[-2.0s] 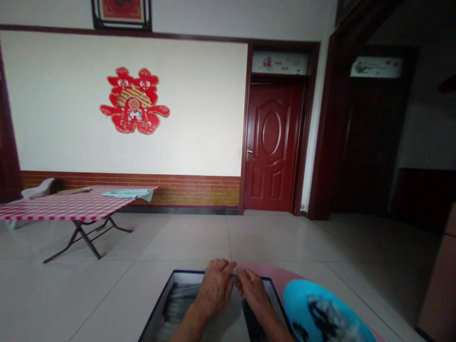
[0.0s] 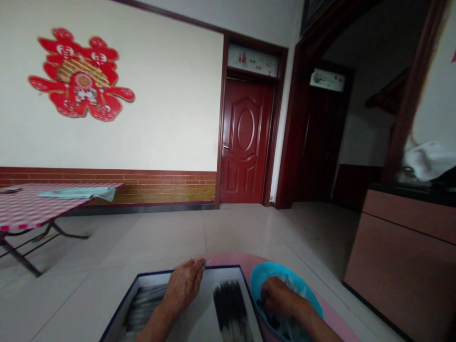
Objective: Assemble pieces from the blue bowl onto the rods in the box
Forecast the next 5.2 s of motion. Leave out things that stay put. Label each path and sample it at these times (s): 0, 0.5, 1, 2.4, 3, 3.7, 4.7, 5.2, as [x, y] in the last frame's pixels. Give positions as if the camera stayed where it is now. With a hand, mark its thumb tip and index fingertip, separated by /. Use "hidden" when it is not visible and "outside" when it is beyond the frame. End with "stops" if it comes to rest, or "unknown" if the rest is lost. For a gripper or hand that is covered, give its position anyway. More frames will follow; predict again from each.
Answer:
left hand: [202, 267]/[206, 261] [201, 268]/[206, 263] [203, 266]/[209, 256] [204, 266]/[208, 258] [203, 267]/[208, 259] [204, 267]/[208, 259] [204, 268]/[211, 260] [202, 268]/[205, 276]
right hand: [273, 305]/[269, 311] [270, 303]/[266, 307] [229, 257]/[226, 254] [255, 262]/[249, 262] [279, 275]/[269, 273] [265, 262]/[260, 261] [214, 258]/[214, 254] [211, 260]/[212, 258]

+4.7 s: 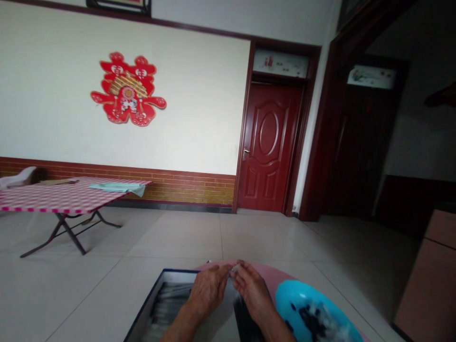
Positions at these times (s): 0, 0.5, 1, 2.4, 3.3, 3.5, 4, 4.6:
clear pen barrel: hidden hidden hidden hidden [210, 268] [195, 280] [216, 261] [219, 265]
left hand: [226, 275]/[233, 268] [223, 274]/[226, 283] [225, 274]/[227, 285] [187, 277]/[190, 279] [206, 246]/[208, 252] [199, 241]/[202, 239] [215, 261]/[219, 257] [217, 266]/[221, 266]
right hand: [238, 266]/[237, 263] [234, 268]/[234, 266] [234, 269]/[234, 269] outside [223, 283]/[221, 289] [237, 281]/[232, 285] [239, 304]/[234, 309] [232, 305]/[230, 309]

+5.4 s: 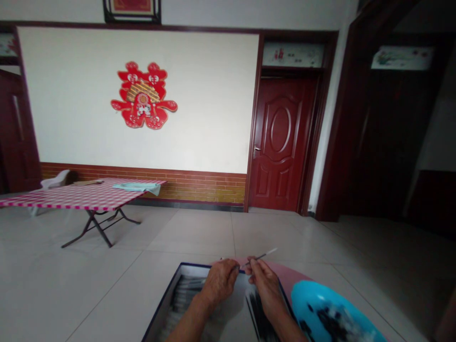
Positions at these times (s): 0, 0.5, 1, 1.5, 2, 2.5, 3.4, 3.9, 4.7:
thin black pen refill: [261, 256] [253, 265] hidden hidden hidden hidden hidden hidden hidden
small black pen tip: hidden hidden hidden hidden hidden [256, 260] [243, 269] stops
left hand: [236, 269]/[241, 270] [237, 270]/[243, 280] [239, 274]/[248, 266] [237, 271]/[244, 268] [238, 273]/[244, 269] [238, 270]/[242, 267] [236, 273]/[241, 271] [237, 275]/[242, 279] [238, 274]/[242, 273]
right hand: [253, 259]/[248, 267] [244, 266]/[242, 269] [255, 259]/[249, 264] [290, 270]/[282, 268] [319, 308]/[310, 307] [257, 263]/[252, 261] [246, 272]/[242, 270] [246, 273]/[241, 272] [247, 272]/[245, 278]

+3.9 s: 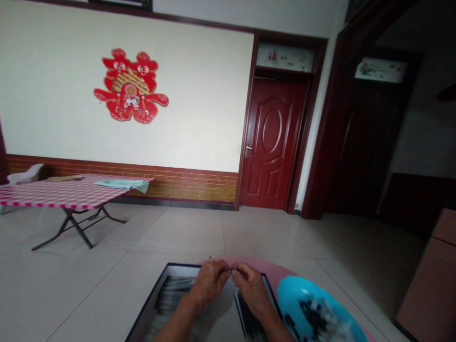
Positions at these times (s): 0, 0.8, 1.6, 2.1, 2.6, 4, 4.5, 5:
clear pen barrel: [228, 271] [229, 270] [229, 275] [230, 273] hidden hidden [230, 266] [228, 262]
translucent pen cap: hidden hidden hidden hidden hidden hidden [276, 280] [235, 261]
left hand: [225, 273]/[230, 277] [227, 272]/[231, 271] [228, 275]/[232, 274] [228, 275]/[232, 274] [228, 275]/[232, 276] [227, 266]/[231, 261] [229, 267]/[233, 262] [226, 264]/[230, 259]
right hand: [234, 272]/[230, 270] [236, 270]/[234, 276] [236, 268]/[235, 285] [237, 268]/[233, 286] [234, 267]/[231, 286] [317, 330]/[316, 334] [279, 283]/[275, 282] [234, 261]/[234, 260]

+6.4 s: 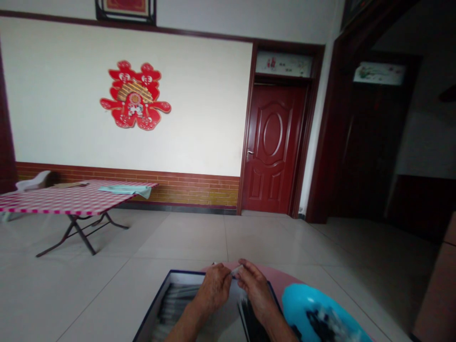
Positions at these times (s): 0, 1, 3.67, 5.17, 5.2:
left hand: [229, 275]/[233, 279] [227, 281]/[230, 283] outside [213, 263]/[205, 253] [211, 263]/[204, 253]
right hand: [239, 266]/[238, 261] [238, 270]/[237, 269] [245, 314]/[241, 307] [242, 266]/[236, 269] [242, 266]/[236, 269]

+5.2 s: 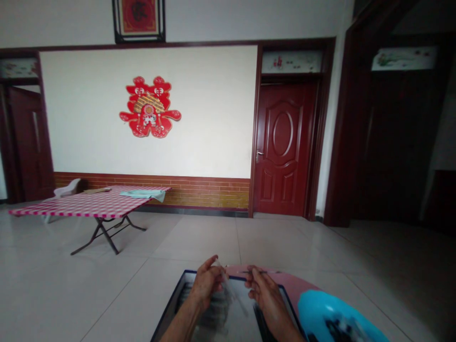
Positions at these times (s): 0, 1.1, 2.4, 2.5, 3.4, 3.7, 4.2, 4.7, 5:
clear pen barrel: [223, 271] [238, 275] [229, 268] [228, 266] [232, 271] [230, 269] [232, 268] [234, 268] [238, 276]
thin black pen refill: [252, 272] [265, 271] hidden hidden hidden hidden hidden hidden hidden
right hand: [254, 269]/[247, 271] [260, 266]/[253, 266] [253, 290]/[247, 289] [247, 310]/[239, 312] [339, 316]/[329, 317] [354, 320]/[337, 312] [330, 308]/[320, 303] unknown

